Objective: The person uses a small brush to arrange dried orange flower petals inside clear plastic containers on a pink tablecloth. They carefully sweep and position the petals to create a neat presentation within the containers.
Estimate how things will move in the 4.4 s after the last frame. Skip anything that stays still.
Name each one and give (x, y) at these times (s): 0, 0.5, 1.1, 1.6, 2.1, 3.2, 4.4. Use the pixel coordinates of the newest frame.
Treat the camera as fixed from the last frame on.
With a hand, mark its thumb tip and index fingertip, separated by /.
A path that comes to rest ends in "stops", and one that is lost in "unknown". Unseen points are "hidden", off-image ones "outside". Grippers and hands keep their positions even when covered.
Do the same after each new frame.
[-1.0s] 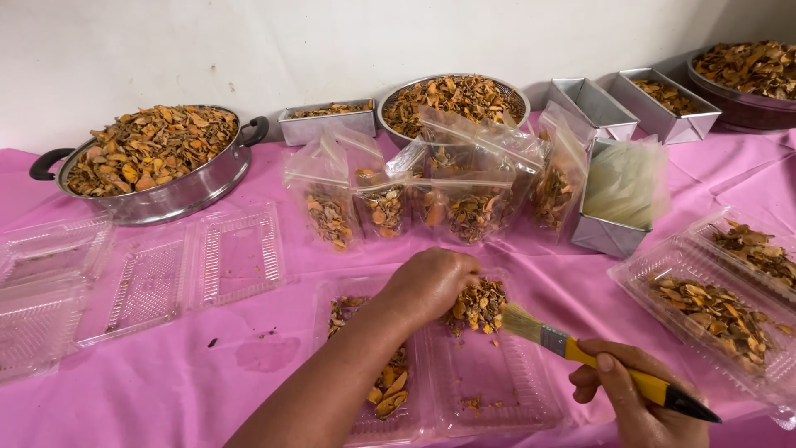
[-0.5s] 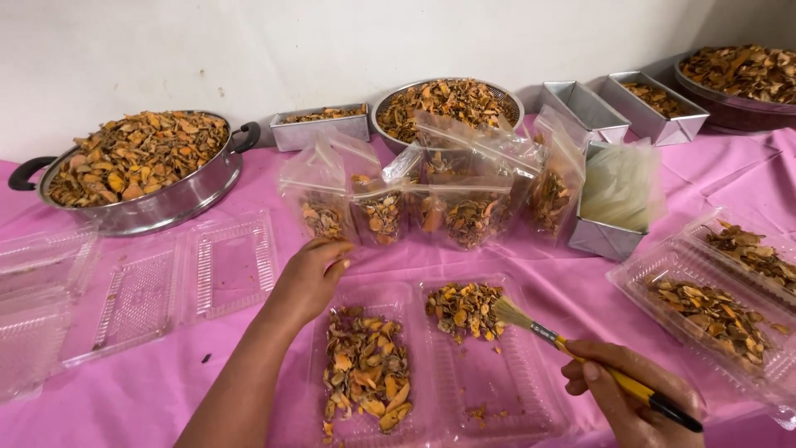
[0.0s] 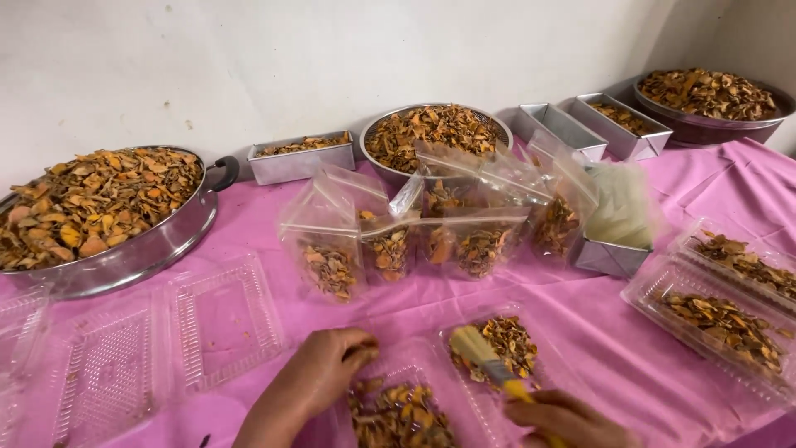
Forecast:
small brush with yellow and black handle: (512, 388) (440, 405) (624, 389) (561, 336) (585, 338) (517, 348) (475, 313)
clear plastic clamshell container with dried petals: (450, 392) (476, 393) (489, 400) (491, 400) (480, 398) (498, 384) (508, 385)
left hand: (377, 356)/(382, 352) (337, 322)/(349, 317) (360, 318)/(370, 309) (369, 338)/(388, 318) (384, 346)/(387, 325) (410, 370)/(414, 341) (416, 353)/(413, 344)
right hand: outside/(498, 415) outside outside/(603, 409) (574, 358)/(545, 349) (583, 381)/(564, 347) (505, 365)/(494, 345) (465, 324)/(457, 304)

